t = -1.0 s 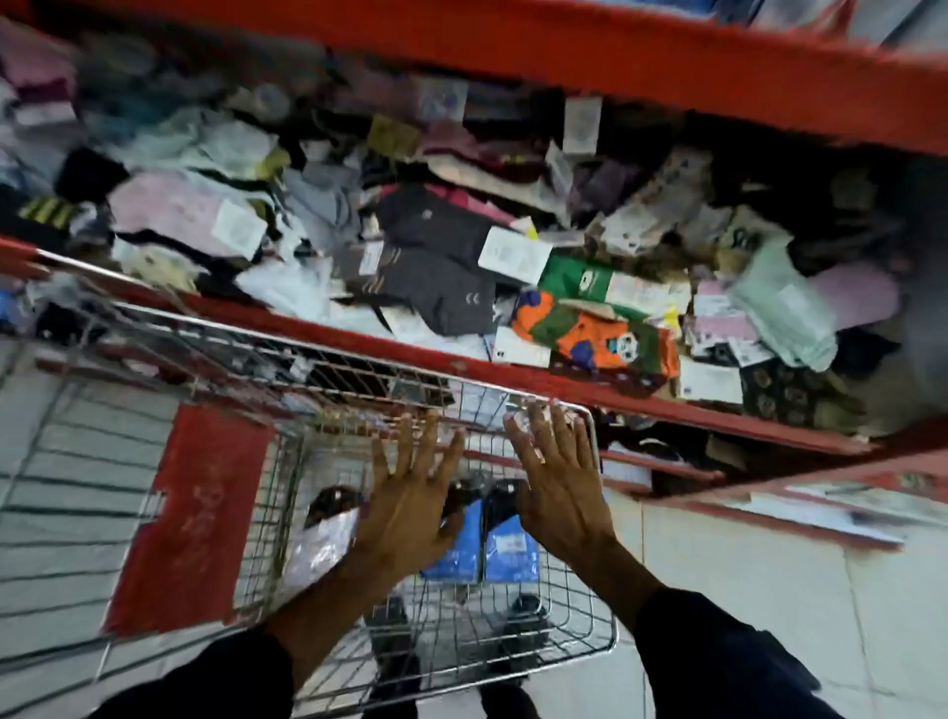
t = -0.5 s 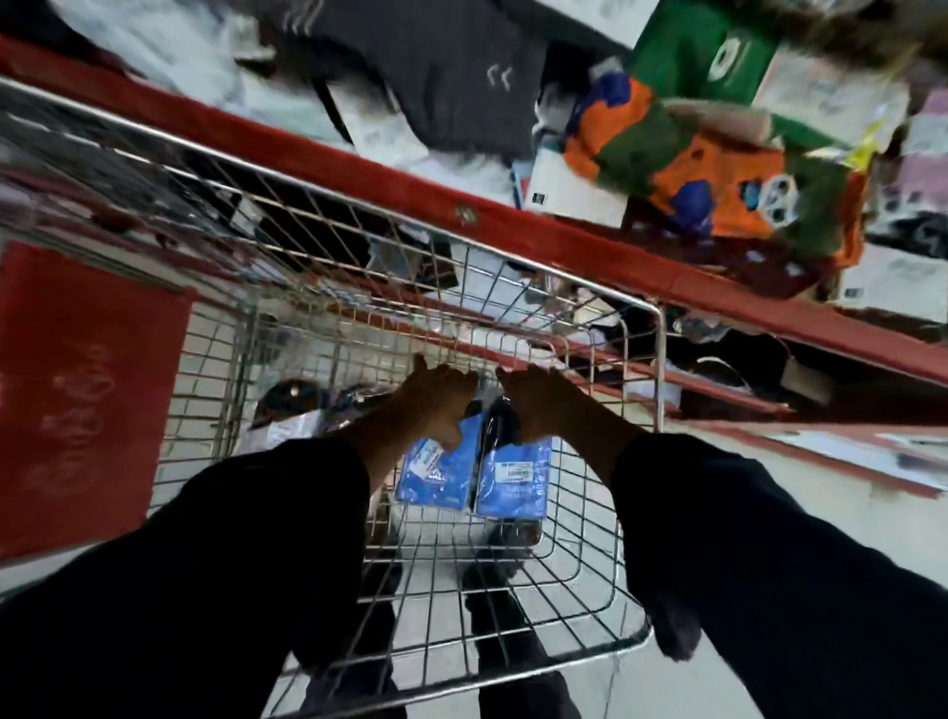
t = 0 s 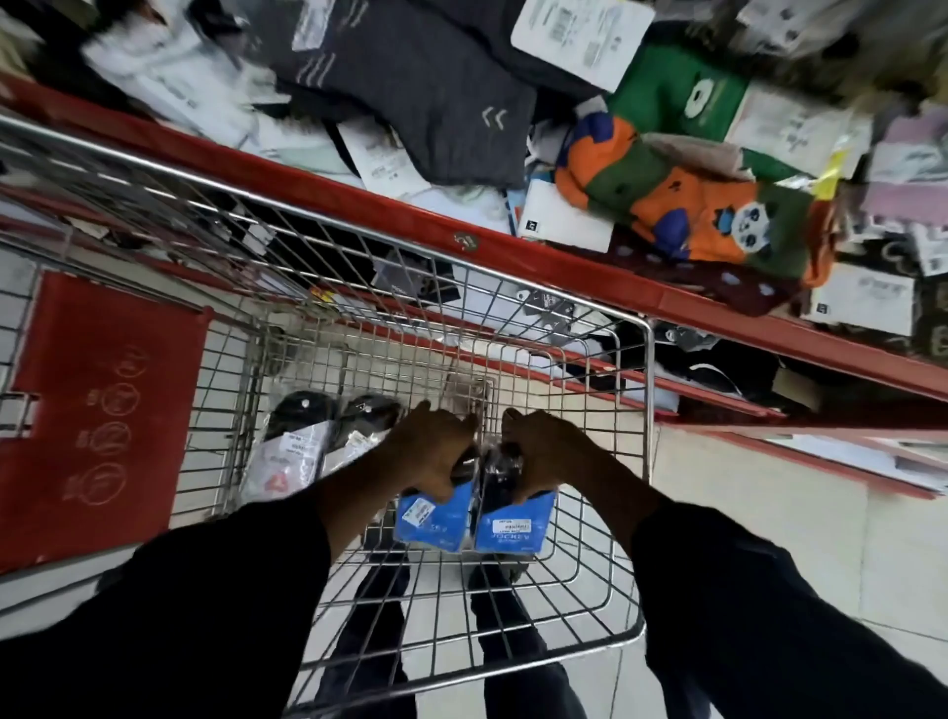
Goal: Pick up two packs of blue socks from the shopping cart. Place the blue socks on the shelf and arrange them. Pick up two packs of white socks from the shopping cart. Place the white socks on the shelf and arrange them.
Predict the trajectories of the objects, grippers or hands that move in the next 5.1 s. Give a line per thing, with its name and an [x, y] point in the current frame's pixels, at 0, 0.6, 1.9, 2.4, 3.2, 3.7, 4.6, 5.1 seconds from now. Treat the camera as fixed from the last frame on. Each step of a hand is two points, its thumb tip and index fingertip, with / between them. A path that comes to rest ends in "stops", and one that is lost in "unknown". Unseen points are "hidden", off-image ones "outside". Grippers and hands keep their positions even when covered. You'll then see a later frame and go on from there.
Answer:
blue and black sock pack: [438, 504] [332, 357] hidden hidden hidden hidden hidden hidden
blue and black sock pack: [514, 504] [568, 360] hidden hidden hidden hidden hidden hidden
white Reebok sock pack: [287, 449] [287, 449] [287, 449] [287, 449] [287, 449] [282, 463] [204, 425] hidden
white Reebok sock pack: [358, 437] [358, 437] [358, 437] [358, 437] [358, 437] [352, 461] [277, 418] hidden
left hand: [443, 495]/[464, 428] [280, 367]/[365, 154] unknown
right hand: [510, 504]/[512, 435] [584, 416]/[598, 260] unknown

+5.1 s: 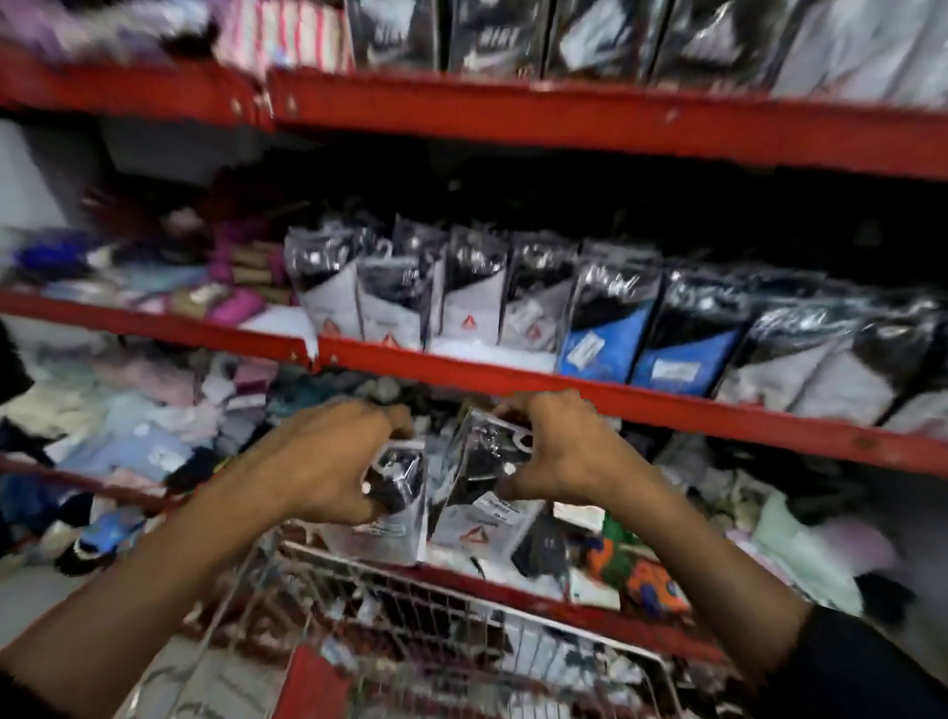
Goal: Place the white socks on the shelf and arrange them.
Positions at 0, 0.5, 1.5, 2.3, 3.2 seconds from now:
white Reebok sock pack: [381, 504] [437, 256] [468, 261] [465, 270] [480, 280]
white Reebok sock pack: [486, 489] [541, 259] [539, 287] [535, 293] [537, 297]
left hand: [384, 508]/[414, 435] [436, 274]/[465, 217] [478, 268]/[499, 225] [480, 285]/[494, 229] [501, 271]/[520, 218]
right hand: [498, 488]/[497, 437] [543, 259]/[538, 198] [540, 276]/[548, 241] [519, 245]/[539, 241] [573, 262]/[602, 230]

